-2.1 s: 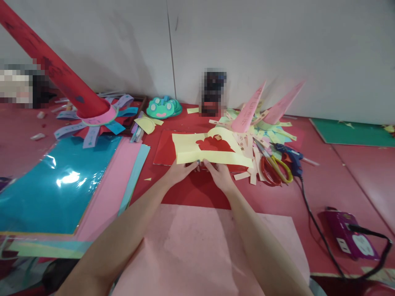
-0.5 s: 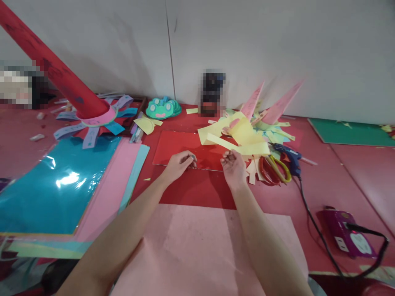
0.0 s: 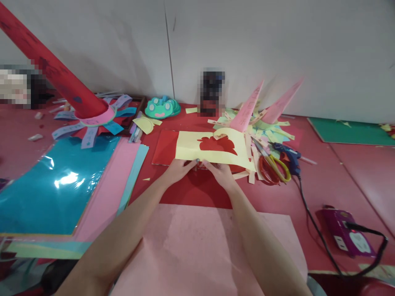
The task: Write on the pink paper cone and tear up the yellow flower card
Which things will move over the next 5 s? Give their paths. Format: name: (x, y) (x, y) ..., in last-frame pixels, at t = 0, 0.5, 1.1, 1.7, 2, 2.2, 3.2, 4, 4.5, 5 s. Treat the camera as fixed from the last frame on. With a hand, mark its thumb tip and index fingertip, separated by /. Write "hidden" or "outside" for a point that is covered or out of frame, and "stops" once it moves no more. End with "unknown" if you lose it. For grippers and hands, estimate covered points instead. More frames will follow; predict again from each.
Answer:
yellow paper card with flower cutout: (214, 148) (211, 148) (208, 143) (197, 143) (194, 143) (192, 142) (184, 142) (185, 142) (182, 140) (189, 151)
left hand: (199, 160)/(197, 167) (195, 154)/(194, 163) (190, 150)/(190, 157) (198, 158)/(195, 164) (196, 156)/(194, 164) (195, 155)/(194, 164) (189, 149)/(190, 155) (189, 149)/(191, 155) (185, 146)/(187, 152) (197, 158)/(195, 167)
right hand: (205, 161)/(202, 160) (208, 156)/(204, 157) (218, 151)/(215, 153) (209, 155)/(205, 158) (205, 158)/(202, 160) (206, 156)/(202, 158) (228, 149)/(225, 151) (232, 149)/(229, 150) (244, 149)/(239, 149) (209, 155)/(204, 160)

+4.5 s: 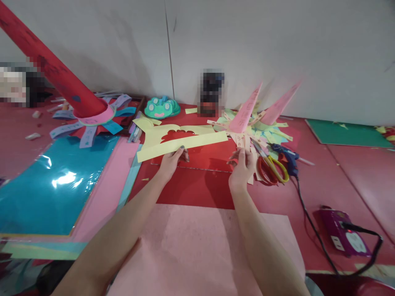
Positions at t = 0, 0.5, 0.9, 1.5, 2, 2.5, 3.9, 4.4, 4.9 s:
yellow paper card with flower cutout: (181, 141) (188, 151) (188, 151) (196, 149) (213, 148) (223, 146) (211, 152) (212, 153) (219, 149)
left hand: (184, 146)/(187, 152) (196, 158)/(195, 167) (196, 160)/(196, 164) (196, 158)/(196, 165) (195, 158)/(194, 163) (194, 160)/(195, 164) (197, 165)/(196, 170) (198, 165)/(196, 168) (194, 166)/(195, 172)
right hand: (243, 150)/(238, 149) (208, 155)/(203, 160) (202, 159)/(200, 161) (212, 155)/(208, 157) (228, 151)/(224, 153) (239, 148)/(236, 153) (200, 161)/(199, 164) (203, 158)/(203, 162) (216, 152)/(215, 157)

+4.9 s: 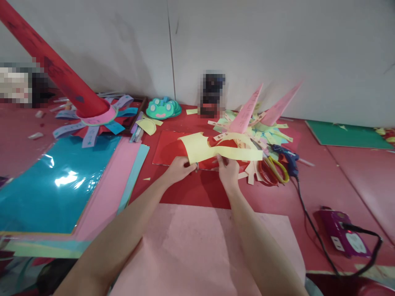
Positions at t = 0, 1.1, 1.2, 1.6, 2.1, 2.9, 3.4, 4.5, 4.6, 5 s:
yellow paper card with flower cutout: (220, 150) (218, 146) (217, 146) (215, 146) (212, 151) (214, 152) (210, 146) (187, 154) (187, 154) (184, 152)
left hand: (195, 166)/(196, 172) (201, 165)/(202, 166) (200, 162)/(201, 166) (202, 166)/(199, 172) (197, 160)/(196, 168) (195, 157)/(193, 167) (190, 153)/(189, 161) (196, 159)/(192, 169) stops
right hand: (217, 152)/(216, 157) (212, 155)/(210, 159) (210, 155)/(208, 161) (212, 155)/(210, 159) (203, 161)/(203, 157) (207, 158)/(208, 157) (220, 152)/(216, 154) (201, 161)/(198, 163) (203, 160)/(200, 163) (216, 155)/(213, 157)

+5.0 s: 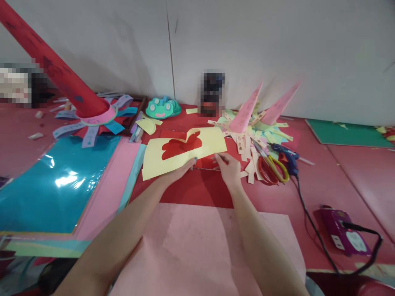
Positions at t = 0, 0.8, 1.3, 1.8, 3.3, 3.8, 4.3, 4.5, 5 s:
yellow paper card with flower cutout: (184, 151) (183, 152) (183, 151) (184, 151) (185, 145) (184, 147) (255, 146) (246, 143) (219, 142)
left hand: (196, 157)/(191, 168) (195, 156)/(193, 167) (196, 157)/(194, 168) (198, 158)/(193, 170) (193, 149)/(191, 145) (185, 148)/(181, 140) (187, 147)/(187, 138) (191, 150)/(193, 147) (199, 166)/(202, 170)
right hand: (216, 154)/(213, 156) (215, 154)/(214, 155) (222, 150)/(221, 153) (224, 151)/(223, 152) (204, 165)/(203, 165) (206, 162)/(206, 164) (255, 151)/(240, 147) (247, 149)/(237, 147) (222, 157)/(218, 154)

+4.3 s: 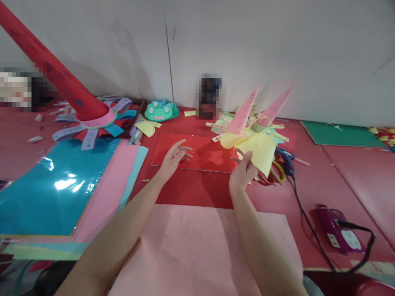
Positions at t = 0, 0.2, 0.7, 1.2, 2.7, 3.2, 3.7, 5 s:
yellow paper card with flower cutout: (252, 147) (243, 144) (217, 143) (202, 166) (239, 142) (212, 149) (208, 149) (267, 145)
left hand: (185, 149)/(186, 140) (189, 151)/(192, 149) (197, 167)/(200, 172) (195, 168)/(199, 170) (192, 156)/(195, 148) (195, 157)/(193, 147) (190, 157)/(193, 149) (192, 157)/(196, 153)
right hand: (251, 152)/(237, 149) (244, 151)/(235, 148) (219, 158)/(216, 155) (209, 180)/(202, 178) (229, 150)/(227, 144) (200, 165)/(197, 158) (200, 163)/(195, 164) (262, 154)/(257, 148)

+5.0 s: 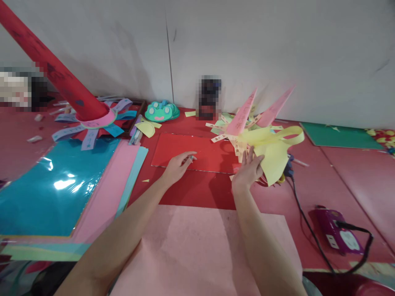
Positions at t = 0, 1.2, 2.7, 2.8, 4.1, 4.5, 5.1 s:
yellow paper card with flower cutout: (267, 146) (216, 141) (213, 144) stops
left hand: (192, 157)/(196, 154) (191, 152)/(190, 154) (197, 160)/(194, 157) (198, 160)/(196, 160) (200, 161)/(200, 169) (202, 162)/(197, 174) (202, 164)/(198, 174)
right hand: (262, 156)/(257, 149) (209, 161)/(206, 162) (203, 160)/(202, 165) (203, 161)/(201, 165) (203, 161)/(201, 171) (203, 160)/(201, 173) (202, 160)/(202, 176)

